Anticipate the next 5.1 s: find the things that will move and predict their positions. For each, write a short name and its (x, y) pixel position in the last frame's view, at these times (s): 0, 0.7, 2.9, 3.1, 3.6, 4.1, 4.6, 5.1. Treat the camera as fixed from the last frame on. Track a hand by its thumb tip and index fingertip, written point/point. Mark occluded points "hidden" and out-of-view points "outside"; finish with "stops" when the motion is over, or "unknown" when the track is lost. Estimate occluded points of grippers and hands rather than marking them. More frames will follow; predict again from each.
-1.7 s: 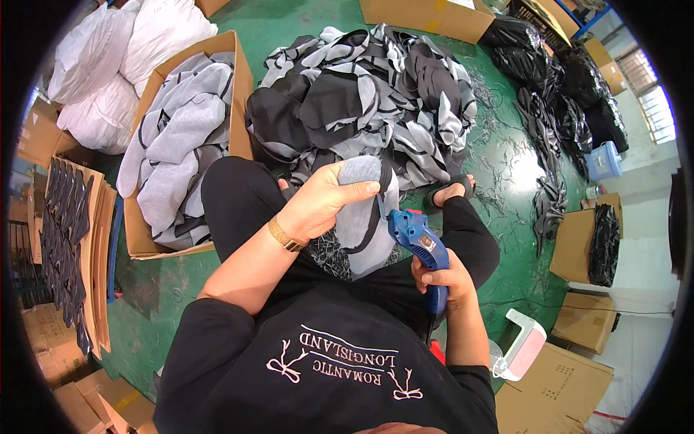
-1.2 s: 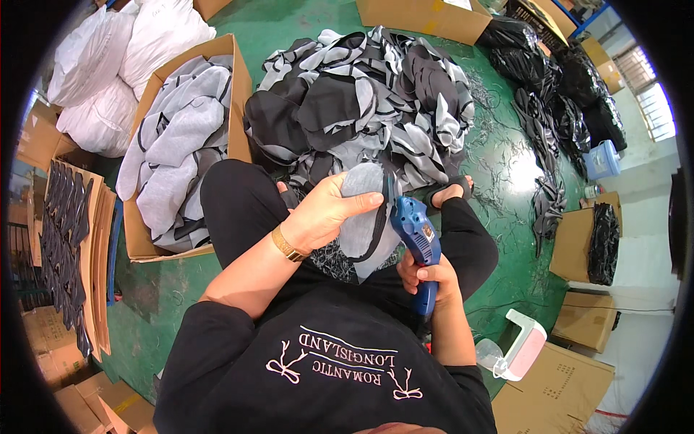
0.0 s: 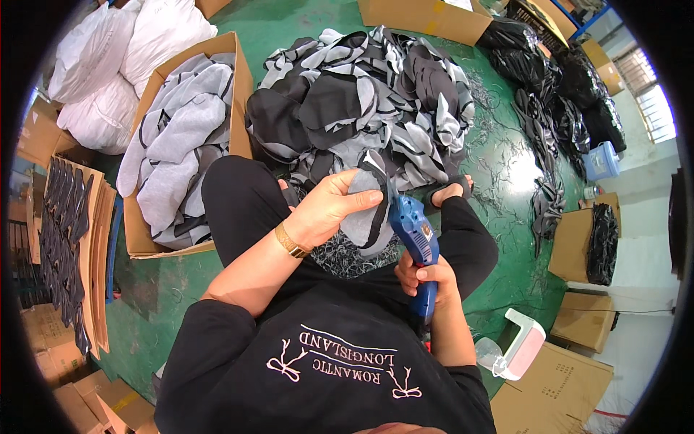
blue electric scissors: (419, 239) (419, 240) (428, 188) (428, 193) (405, 191) (402, 191) (394, 192) (397, 188)
gray and black fabric piece: (369, 212) (362, 192) (381, 253) (380, 248) (359, 251) (355, 188) (353, 202) (357, 196)
left hand: (377, 194)/(385, 185) (363, 178)/(369, 170) (363, 249)/(352, 242) (361, 253)/(364, 242) (368, 199)/(385, 219) (369, 199)/(375, 200) (359, 195)/(368, 190) (359, 186)/(367, 182)
right hand: (424, 275)/(411, 264) (415, 276)/(416, 258) (423, 218)/(419, 201) (427, 227)/(421, 209) (397, 215)/(399, 203) (384, 226)/(399, 202) (379, 232)/(392, 200) (387, 224)/(396, 199)

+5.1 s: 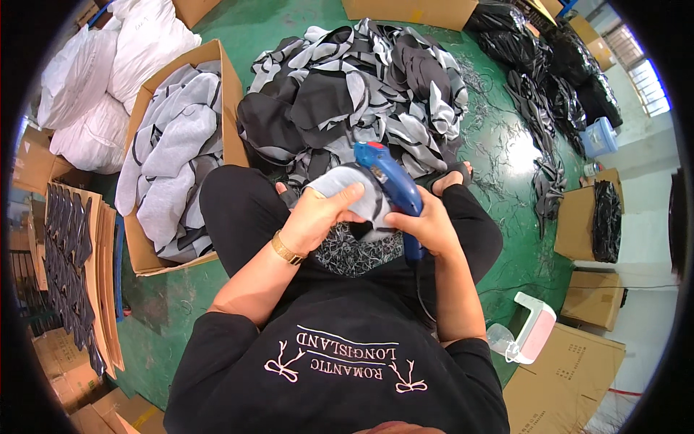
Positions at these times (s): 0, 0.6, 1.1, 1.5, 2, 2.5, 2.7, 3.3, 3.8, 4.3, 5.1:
blue electric scissors: (396, 183) (414, 228) (414, 227) (420, 229) (401, 175) (427, 216) (423, 239) (425, 238) (421, 192) (396, 187) (419, 247)
gray and black fabric piece: (356, 195) (339, 169) (340, 175) (344, 185) (367, 201) (357, 197) (353, 191) (353, 191) (367, 196) (364, 220) (366, 188)
left hand: (357, 186)/(365, 180) (354, 173)/(353, 158) (357, 183)/(357, 167) (355, 197)/(360, 182) (370, 218)/(379, 197) (355, 181)/(360, 172) (353, 179)/(357, 170) (364, 195)/(367, 186) (370, 207)/(375, 190) (367, 195)/(375, 189) (366, 195)/(374, 182)
right hand: (388, 221)/(396, 195) (412, 263)/(411, 245) (415, 262)/(410, 248) (421, 262)/(415, 248) (385, 216)/(400, 190) (424, 249)/(422, 231) (423, 274)/(421, 256) (425, 274)/(423, 251) (412, 231)/(414, 213) (392, 227)/(397, 206) (428, 280)/(415, 271)

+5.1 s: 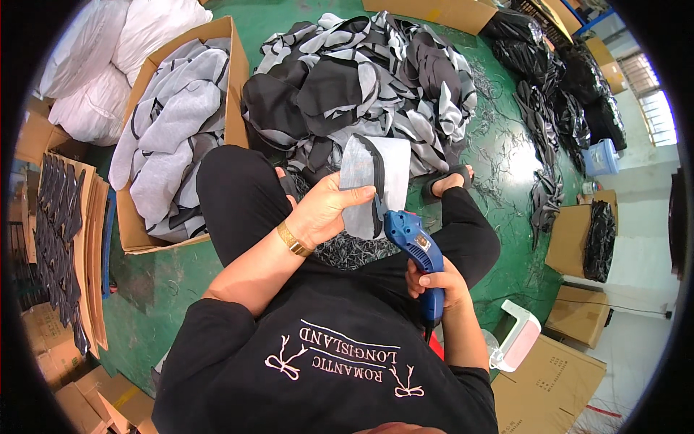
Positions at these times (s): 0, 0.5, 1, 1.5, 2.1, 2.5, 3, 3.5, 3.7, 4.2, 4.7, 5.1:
blue electric scissors: (419, 247) (417, 243) (439, 192) (400, 189) (416, 240) (414, 235) (419, 238) (415, 239) (413, 229) (466, 184) (475, 165) (477, 167)
gray and black fabric piece: (372, 182) (375, 183) (372, 186) (363, 216) (357, 172) (353, 177) (357, 199) (348, 221) (346, 216) (298, 137) (165, 116) (165, 116)
left hand: (372, 189)/(380, 177) (376, 200)/(386, 185) (375, 198)/(385, 181) (364, 181)/(376, 179) (355, 174)/(361, 167) (356, 182)/(360, 174) (363, 197)/(361, 196) (351, 219)/(357, 211) (347, 216)/(354, 204) (249, 130)/(247, 118) (218, 103)/(210, 90) (344, 209)/(343, 201)
right hand: (425, 282)/(413, 270) (422, 279)/(408, 267) (432, 232)/(427, 215) (391, 226)/(399, 206) (413, 273)/(414, 257) (413, 271)/(411, 252) (418, 272)/(412, 256) (418, 274)/(410, 258) (417, 265)/(407, 251) (466, 219)/(454, 201) (474, 192)/(463, 182) (477, 190)/(463, 183)

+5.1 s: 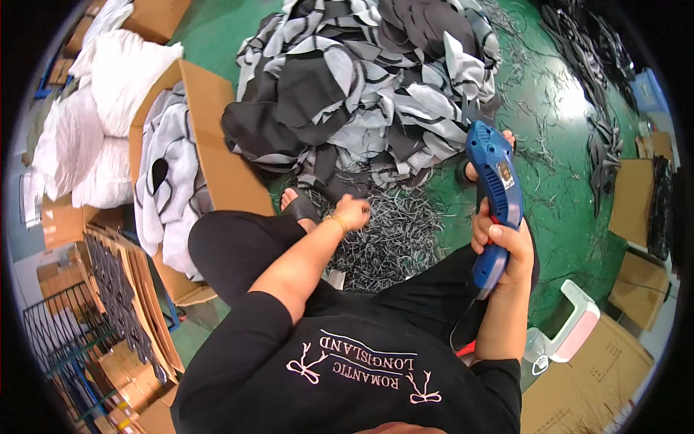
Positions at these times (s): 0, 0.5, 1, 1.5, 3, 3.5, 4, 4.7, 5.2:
blue electric scissors: (500, 184) (488, 181) (451, 197) (425, 226) (458, 228) (378, 245) (468, 234) (390, 233) (421, 252)
gray and black fabric piece: (342, 181) (322, 168) (377, 206) (372, 267) (330, 267) (351, 316) (360, 308) (346, 250) (322, 243)
left hand: (366, 217)/(365, 206) (333, 187)/(326, 178) (339, 203)/(351, 184) (368, 250)/(394, 244) (245, 214)/(264, 230) (344, 280)/(358, 288) (288, 326)/(314, 310) (321, 258)/(346, 233) (328, 248)/(336, 230)
right hand: (496, 230)/(482, 206) (485, 232)/(473, 208) (437, 234)/(438, 198) (411, 273)/(420, 243) (452, 270)/(452, 238) (377, 297)/(383, 250) (456, 280)/(452, 245) (369, 287)/(396, 243) (406, 298)/(418, 261)

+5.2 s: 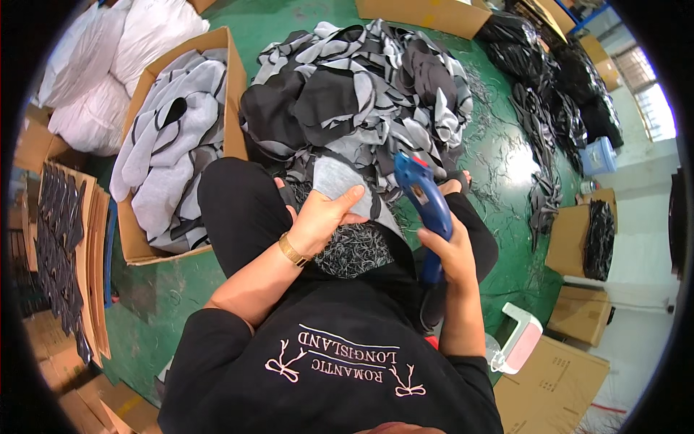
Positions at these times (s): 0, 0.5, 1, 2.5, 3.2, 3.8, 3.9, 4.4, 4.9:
blue electric scissors: (428, 201) (411, 238) (414, 237) (427, 194) (417, 238) (418, 233) (418, 228) (430, 225) (419, 241)
gray and black fabric piece: (351, 189) (336, 174) (342, 177) (370, 206) (355, 188) (355, 197) (357, 197) (358, 208) (364, 216)
left hand: (361, 190)/(362, 183) (357, 181)/(354, 168) (361, 188)/(358, 173) (368, 230)/(379, 217) (359, 178)/(362, 162) (366, 198)/(367, 183) (364, 202)/(367, 185) (366, 184)/(367, 167) (370, 191)/(376, 168)
right hand: (417, 235)/(422, 214) (409, 273)/(411, 256) (411, 273)/(411, 257) (416, 237)/(419, 217) (418, 274)/(416, 252) (416, 272)/(414, 252) (415, 267)/(412, 248) (429, 263)/(420, 246) (425, 280)/(412, 267)

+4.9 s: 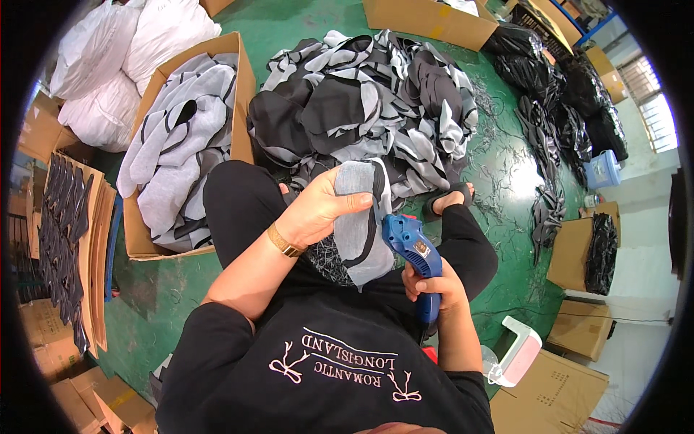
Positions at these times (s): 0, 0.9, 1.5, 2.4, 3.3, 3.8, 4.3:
blue electric scissors: (418, 250) (418, 255) (423, 234) (432, 229) (418, 249) (422, 250) (418, 247)
gray and black fabric piece: (363, 222) (359, 219) (364, 221) (359, 215) (356, 201) (357, 209) (361, 223)
left hand: (369, 198)/(377, 176) (369, 195)/(374, 168) (375, 206)/(381, 182) (362, 185)/(372, 175) (366, 197)/(367, 181) (364, 220)/(368, 210) (355, 242)/(366, 233)
right hand: (422, 288)/(410, 275) (423, 292)/(409, 279) (426, 275)/(413, 263) (427, 272)/(421, 256) (415, 286)/(415, 263) (423, 289)/(418, 271) (421, 284)/(413, 265)

